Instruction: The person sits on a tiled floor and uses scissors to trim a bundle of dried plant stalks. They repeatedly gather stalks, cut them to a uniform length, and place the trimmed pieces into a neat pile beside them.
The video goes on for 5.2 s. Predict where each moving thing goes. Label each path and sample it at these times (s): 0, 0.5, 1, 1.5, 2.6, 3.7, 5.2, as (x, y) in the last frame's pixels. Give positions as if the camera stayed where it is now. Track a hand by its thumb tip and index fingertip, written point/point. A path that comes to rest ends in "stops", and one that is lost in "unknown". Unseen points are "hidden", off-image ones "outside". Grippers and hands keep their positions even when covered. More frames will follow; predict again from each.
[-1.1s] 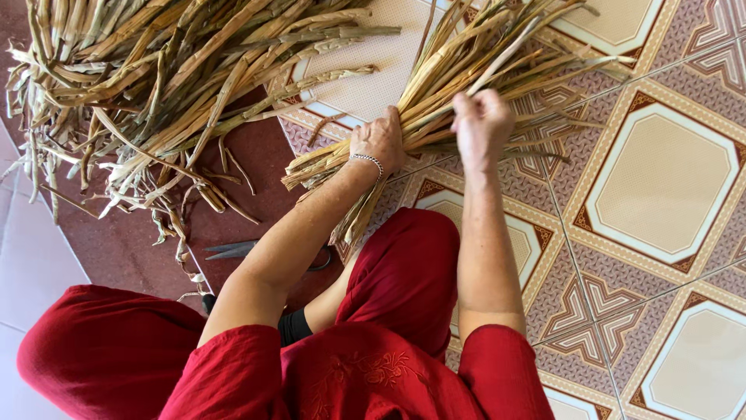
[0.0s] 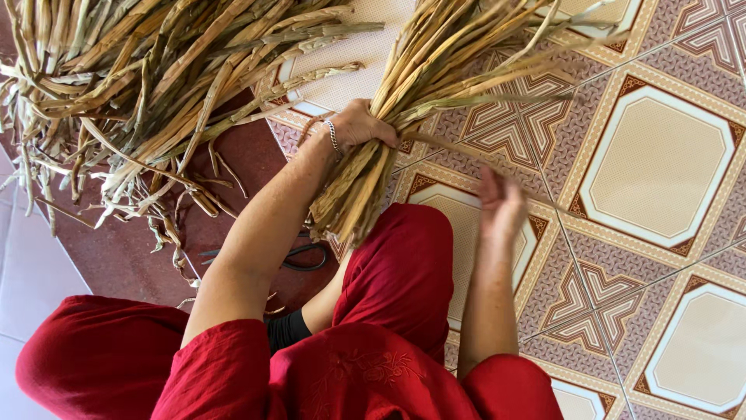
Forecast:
bundle of dried stalks: (408, 99) (423, 100) (450, 110) (452, 113) (462, 107) (461, 120) (566, 15)
pale green binding stalk: (484, 163) (476, 170) (393, 106) (385, 100) (431, 118) (426, 149) (571, 7)
left hand: (395, 140)/(388, 126) (413, 153)/(401, 131) (412, 160)/(406, 124) (399, 110)/(386, 121) (415, 131)/(417, 118) (418, 151)/(410, 146) (393, 135)/(387, 77)
right hand: (510, 176)/(503, 173) (468, 165)/(463, 164) (414, 150)/(417, 144) (407, 141)/(415, 129) (428, 128)/(440, 115) (431, 158)/(431, 144) (550, 34)/(552, 47)

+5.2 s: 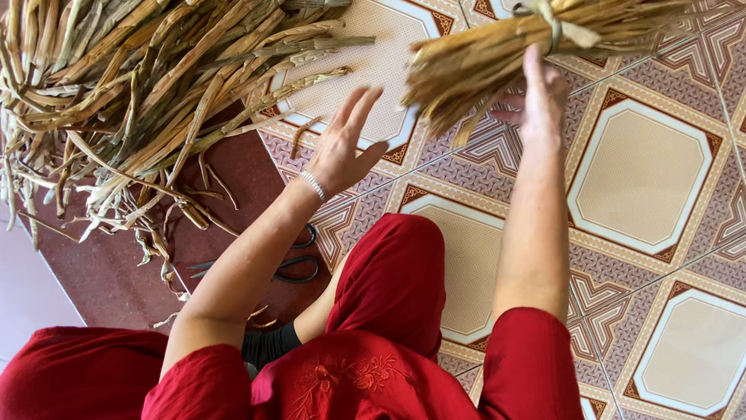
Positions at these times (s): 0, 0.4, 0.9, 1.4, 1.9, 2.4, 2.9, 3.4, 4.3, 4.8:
bundle of dried stalks: (548, 33) (527, 16) stops
pale green binding stalk: (552, 26) (542, 7) stops
long tan dried stalk: hidden hidden hidden hidden (276, 203) (283, 186) (332, 206) (294, 204) (310, 176) (305, 186)
flat tan dried stalk: hidden hidden hidden hidden hidden hidden hidden hidden (278, 84) (319, 166)
left hand: (383, 147)/(377, 92) (284, 189)/(283, 175) (176, 154)/(170, 143) (222, 116)/(214, 99) (266, 216)/(263, 208) (309, 153)/(313, 157) (342, 195)/(341, 209) (251, 259)/(245, 262) (273, 93)/(268, 94) (320, 187)/(315, 191)
right hand: (533, 51)/(536, 62) (427, 112)/(429, 113) (285, 247)/(270, 226) (280, 197)/(283, 184) (322, 106)/(306, 103) (318, 114)/(303, 114) (365, 105)/(355, 107) (395, 71)/(381, 76) (376, 77)/(353, 76) (383, 68)/(369, 76)

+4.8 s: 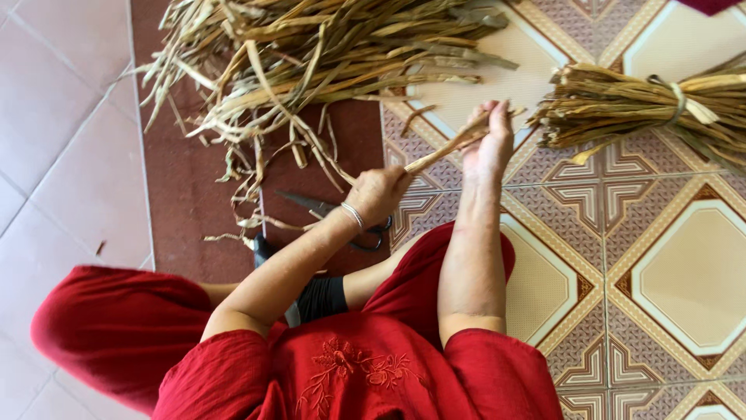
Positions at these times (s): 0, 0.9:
long tan dried stalk: (394, 177) (397, 163)
flat tan dried stalk: (414, 165) (401, 156)
left hand: (408, 183)/(401, 185) (262, 204)/(263, 203)
right hand: (508, 102)/(492, 105) (539, 120)/(514, 120)

